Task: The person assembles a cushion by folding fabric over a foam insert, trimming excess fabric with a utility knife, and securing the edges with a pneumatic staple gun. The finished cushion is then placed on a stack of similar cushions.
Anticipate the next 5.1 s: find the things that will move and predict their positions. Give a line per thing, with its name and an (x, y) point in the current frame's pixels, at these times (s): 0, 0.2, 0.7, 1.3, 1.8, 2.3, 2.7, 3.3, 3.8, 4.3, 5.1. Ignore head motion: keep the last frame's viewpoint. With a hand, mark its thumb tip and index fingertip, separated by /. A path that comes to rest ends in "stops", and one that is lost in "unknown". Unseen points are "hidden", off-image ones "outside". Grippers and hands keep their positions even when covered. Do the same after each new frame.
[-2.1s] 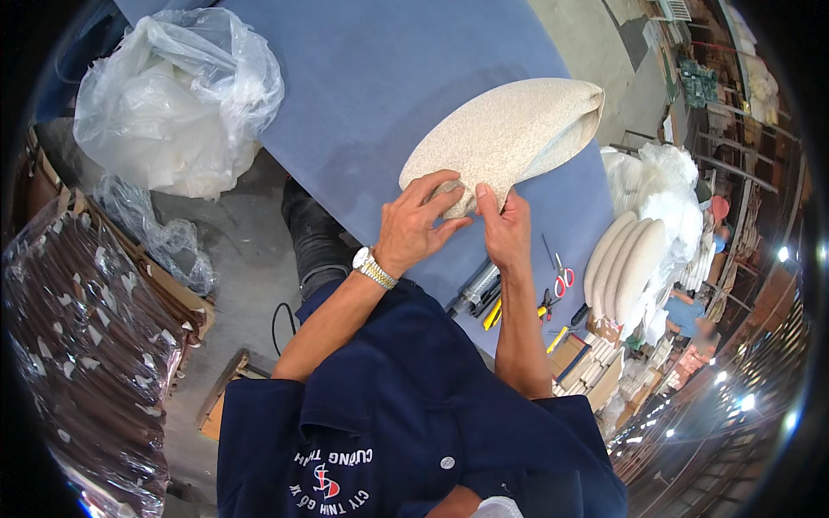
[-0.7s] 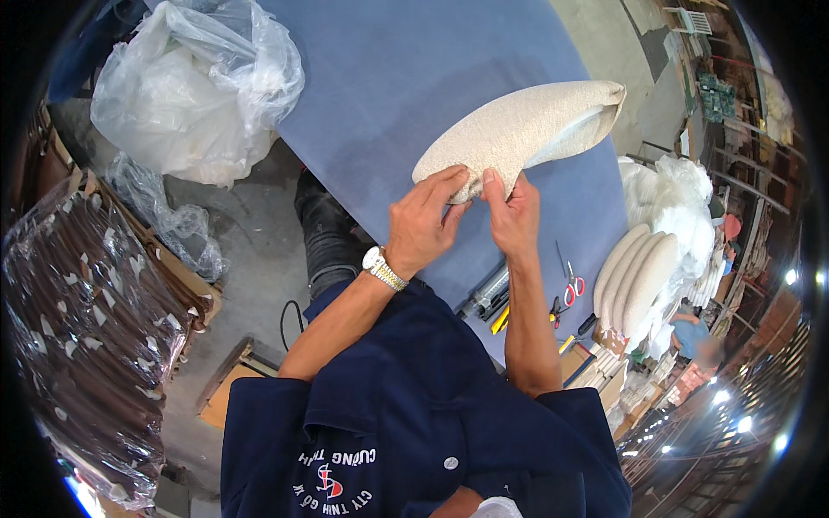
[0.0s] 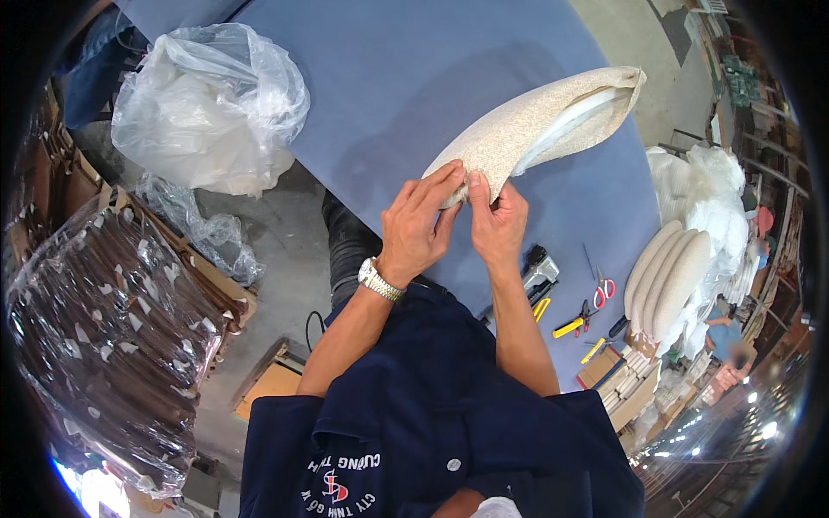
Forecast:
beige fabric-covered cushion: (534, 127) (533, 124) (532, 121) (548, 139) (547, 148) (546, 148) (545, 149) (543, 145) (543, 150) (554, 143) (475, 199)
silver pneumatic staple gun: (538, 275) (538, 275) (538, 275) (527, 283) (545, 280) (541, 260) (532, 255) (528, 250) (525, 257) (529, 275) (554, 291)
left hand: (455, 205)/(462, 170) (460, 207)/(451, 160) (469, 186)/(441, 146) (474, 197)/(456, 154) (483, 207)/(472, 166) (478, 213)/(473, 168) (471, 221)/(476, 170) (469, 233)/(481, 173) (468, 235)/(485, 181) (483, 206)/(476, 155) (355, 260)/(393, 225)
right hand: (472, 176)/(469, 173) (466, 175)/(463, 172) (473, 189)/(459, 177) (525, 265)/(541, 257) (537, 275)/(561, 256) (519, 274)/(528, 221) (518, 270)/(520, 221) (510, 271)/(509, 212) (508, 276)/(509, 223) (507, 276)/(532, 246) (519, 227)/(510, 223)

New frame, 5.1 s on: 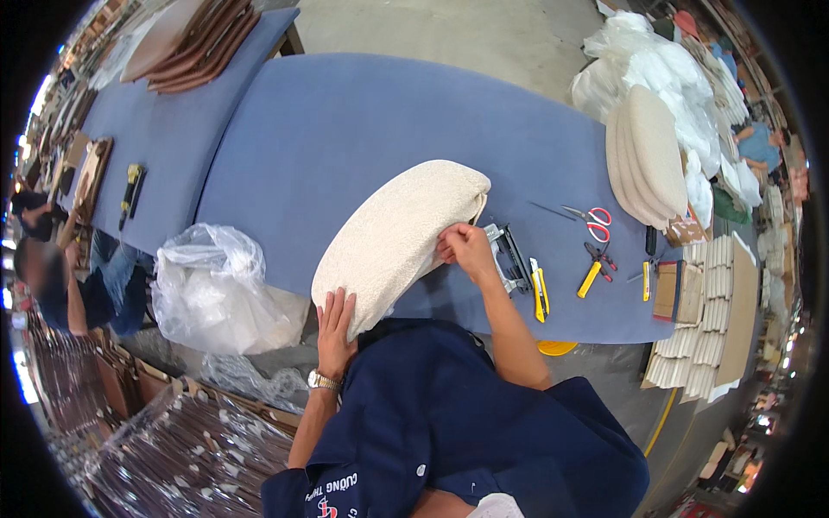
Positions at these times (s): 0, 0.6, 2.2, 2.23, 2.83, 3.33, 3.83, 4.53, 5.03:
beige fabric-covered cushion: (395, 240) (395, 251) (396, 274) (397, 274) (414, 261) (410, 258) (405, 264) stops
silver pneumatic staple gun: (506, 258) (506, 258) (506, 258) (506, 258) (506, 258) (498, 255) (484, 272) stops
left hand: (351, 337)/(350, 295) (342, 347)/(333, 302) (443, 220)/(446, 216) (442, 223)/(445, 216) (440, 259)/(436, 221) (446, 258)/(442, 220) (441, 266)/(444, 224) stops
right hand: (445, 233)/(439, 236) (471, 200)/(460, 218) (443, 245)/(437, 255) (443, 245)/(437, 254) (451, 250)/(441, 255) (482, 275)/(500, 245) (474, 294)/(482, 259) (480, 294)/(487, 266) (477, 294)/(482, 266)

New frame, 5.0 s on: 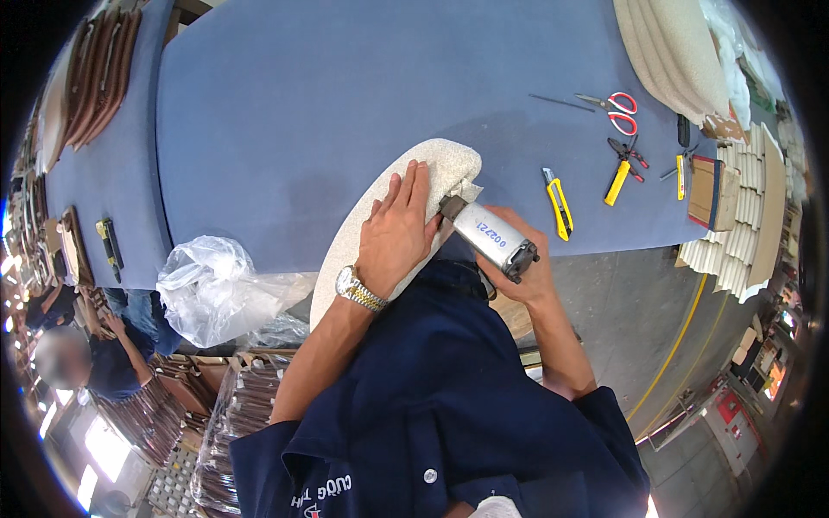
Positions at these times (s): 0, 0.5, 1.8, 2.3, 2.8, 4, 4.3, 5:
beige fabric-covered cushion: (386, 227) (391, 231) (397, 232) (414, 232) (400, 229) stops
silver pneumatic staple gun: (490, 237) (493, 237) (488, 247) (490, 239) (486, 247) (472, 258) (473, 269) (468, 275)
left hand: (431, 219)/(419, 164) (432, 220)/(423, 164) (435, 234)/(432, 165) (417, 202)/(413, 169) (426, 239)/(410, 183) (417, 243)/(408, 183) (415, 249)/(411, 186) (413, 252)/(409, 188)
right hand: (479, 252)/(481, 213) (475, 254)/(481, 214) (471, 264)/(470, 229) (472, 252)/(474, 213) (471, 261)/(470, 216) (457, 278)/(459, 230) (460, 280)/(456, 237) (456, 287)/(451, 245)

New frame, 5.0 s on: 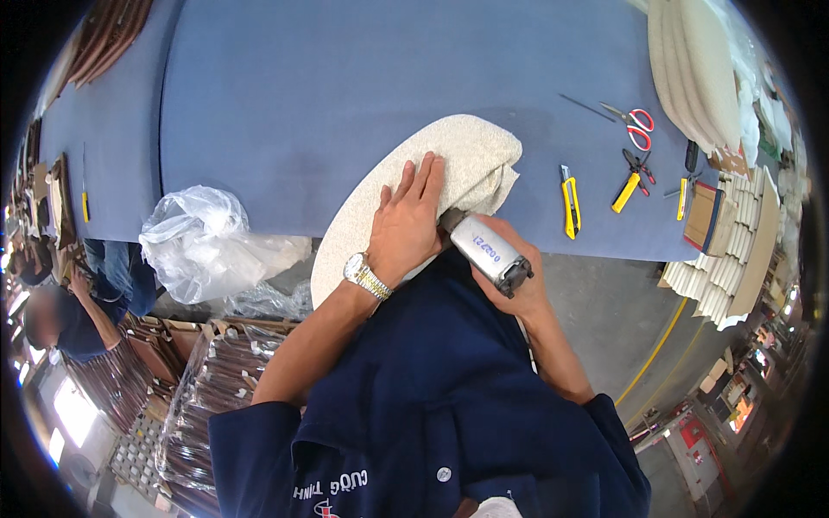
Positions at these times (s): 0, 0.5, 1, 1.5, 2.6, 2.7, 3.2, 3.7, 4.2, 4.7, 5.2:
beige fabric-covered cushion: (408, 201) (395, 207) (408, 208) (412, 203) (404, 197) (403, 189) (372, 82) stops
silver pneumatic staple gun: (487, 251) (478, 243) (480, 244) (478, 258) (478, 265) (496, 262) (558, 299) (619, 369) (598, 382) (630, 347) (647, 317)
strip of metal staples: (672, 192) (672, 192) (672, 192) (672, 192) (672, 192) (672, 192) (672, 192) (672, 192) (672, 192) (687, 262) (687, 338)
left hand: (428, 222)/(435, 155) (393, 165)/(393, 134) (429, 233)/(420, 168) (420, 238)/(414, 174) (402, 221)/(398, 159) (398, 220)/(400, 157) (452, 181)/(487, 126) (613, 296)/(612, 286) (641, 191)/(645, 163) (670, 261)/(681, 250) (656, 335)/(672, 324)
right hand: (473, 261)/(474, 218) (465, 260)/(471, 213) (467, 258)/(473, 215) (467, 269)/(469, 223) (464, 277)/(479, 228) (478, 276)/(504, 230) (532, 291)/(583, 273) (619, 386)/(631, 369) (607, 413)/(620, 397) (636, 375)/(644, 356) (658, 338)/(660, 318)

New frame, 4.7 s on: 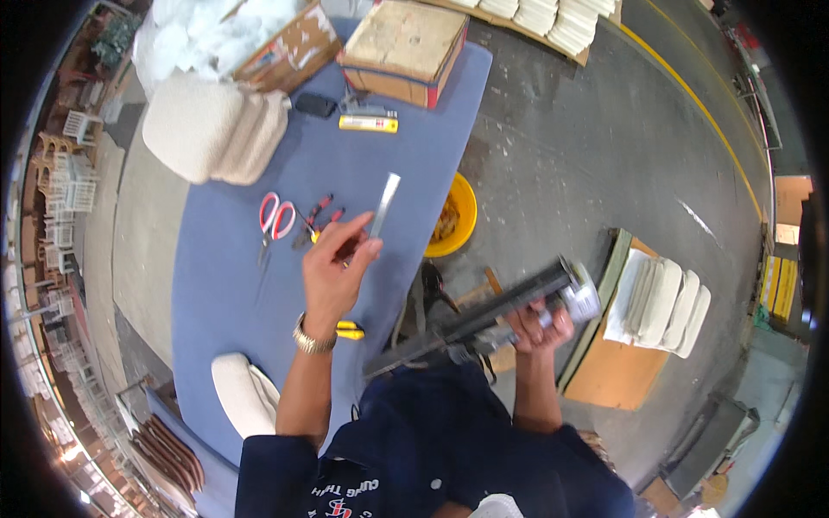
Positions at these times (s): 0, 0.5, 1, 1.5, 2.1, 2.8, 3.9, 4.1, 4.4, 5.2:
beige fabric-covered cushion: (245, 395) (245, 395) (245, 395) (245, 395) (272, 379) (272, 386) (291, 414) (287, 418) (276, 413) (281, 409)
silver pneumatic staple gun: (512, 317) (401, 351) (354, 477) (329, 478) (308, 363) (325, 369) (325, 369) (325, 369) (322, 372) (267, 417)
strip of metal staples: (383, 206) (345, 397) (335, 451) hidden hidden hidden hidden hidden hidden hidden
left hand: (382, 241)/(374, 211) (358, 409)/(344, 390) (369, 516)/(341, 504) (353, 484)/(319, 481) (292, 448)/(299, 442) (287, 450)/(294, 448) (258, 419)/(247, 402) (262, 425)/(243, 412) (268, 423)/(249, 412) (271, 421)/(245, 410)
right hand: (566, 322)/(538, 301) (436, 347)/(394, 345) (360, 445)/(342, 452) (333, 481)/(322, 473) (317, 373)/(295, 357) (237, 379)/(252, 382) (259, 411)/(270, 418) (265, 414)/(275, 418) (337, 391)/(312, 371) (272, 430)/(248, 413)

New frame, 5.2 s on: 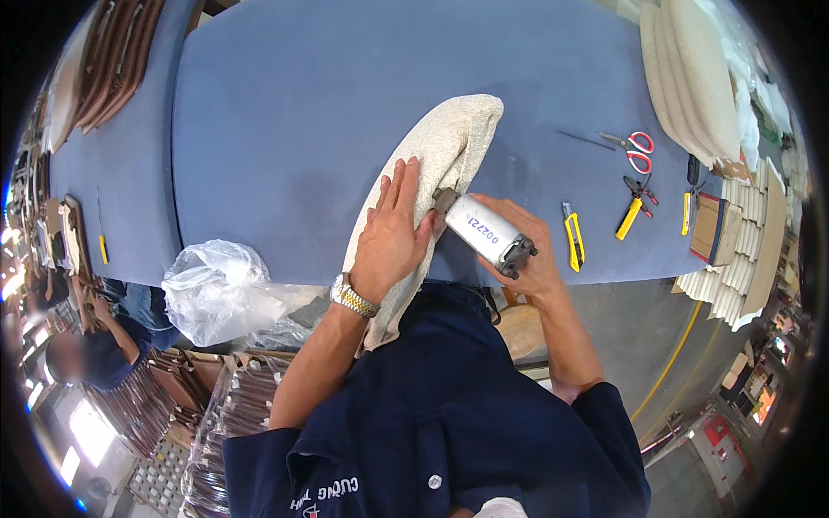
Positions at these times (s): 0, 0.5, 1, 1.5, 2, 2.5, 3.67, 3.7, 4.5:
beige fabric-covered cushion: (421, 207) (403, 203) (399, 204) (396, 206) (412, 202) (380, 189) (411, 226) (411, 226) (398, 228)
silver pneumatic staple gun: (486, 232) (488, 233) (489, 241) (486, 253) (473, 258) (415, 229) (464, 269) (465, 268) (462, 282)
left hand: (426, 217)/(408, 160) (433, 220)/(415, 161) (429, 232)/(415, 165) (429, 233)/(413, 165) (421, 234)/(408, 166) (349, 167)/(357, 149) (406, 261)/(394, 198) (405, 262)/(394, 199) (412, 256)/(397, 194)
right hand: (475, 253)/(473, 196) (476, 249)/(471, 199) (470, 260)/(469, 208) (469, 265)/(467, 218) (454, 278)/(452, 223) (410, 260)/(412, 221) (452, 290)/(450, 232) (453, 291)/(451, 233) (452, 301)/(443, 246)

